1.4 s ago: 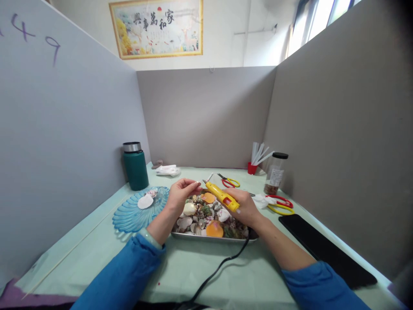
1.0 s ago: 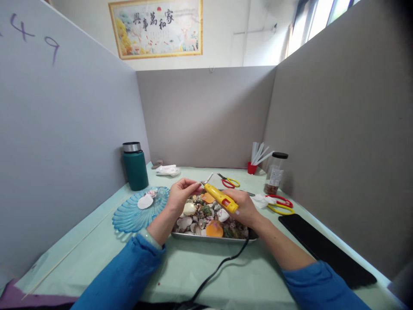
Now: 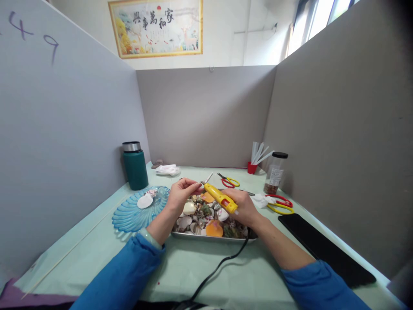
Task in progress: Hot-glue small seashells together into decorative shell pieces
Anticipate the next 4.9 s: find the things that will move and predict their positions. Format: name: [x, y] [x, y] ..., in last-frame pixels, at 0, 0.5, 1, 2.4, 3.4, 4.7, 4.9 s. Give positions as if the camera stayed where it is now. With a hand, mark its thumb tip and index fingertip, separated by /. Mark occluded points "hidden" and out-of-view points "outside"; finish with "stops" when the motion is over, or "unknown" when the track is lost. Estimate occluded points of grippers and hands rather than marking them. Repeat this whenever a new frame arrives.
yellow hot glue gun: [220, 198] [220, 196] [222, 212] [217, 215] stops
green and white shell cluster: [207, 210] [207, 210] [207, 210] [205, 184] stops
right hand: [221, 202]/[219, 201] [226, 202]/[222, 201] [228, 217]/[226, 206] [210, 182]/[206, 181] [208, 181]/[208, 182] [205, 184]/[204, 181] [205, 184]/[204, 181]

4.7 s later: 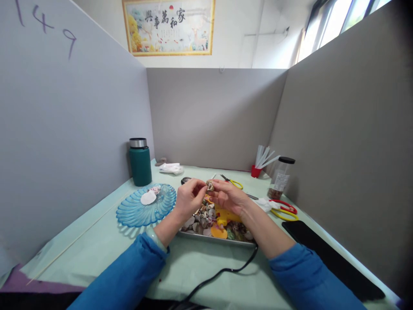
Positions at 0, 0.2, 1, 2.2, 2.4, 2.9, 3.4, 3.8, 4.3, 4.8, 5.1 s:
left hand: [206, 188]/[206, 189] [205, 187]/[205, 189] [205, 188]/[205, 189] [207, 185]/[205, 183] [207, 183]/[205, 181] stops

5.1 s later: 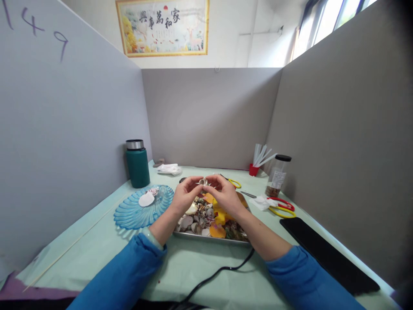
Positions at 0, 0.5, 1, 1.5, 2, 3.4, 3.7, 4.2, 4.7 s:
right hand: [205, 186]/[205, 181] [206, 186]/[205, 181] [204, 189]/[205, 181] [204, 188]/[205, 184] [206, 188]/[205, 185] [207, 187]/[206, 188] stops

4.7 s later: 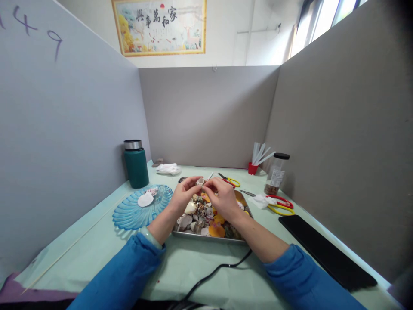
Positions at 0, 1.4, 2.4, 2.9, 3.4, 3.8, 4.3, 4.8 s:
right hand: [205, 187]/[205, 190] [206, 186]/[207, 190] [204, 187]/[207, 191] [203, 187]/[205, 192] [207, 183]/[208, 180] [205, 186]/[203, 183] [204, 188]/[201, 182] [205, 186]/[205, 183]

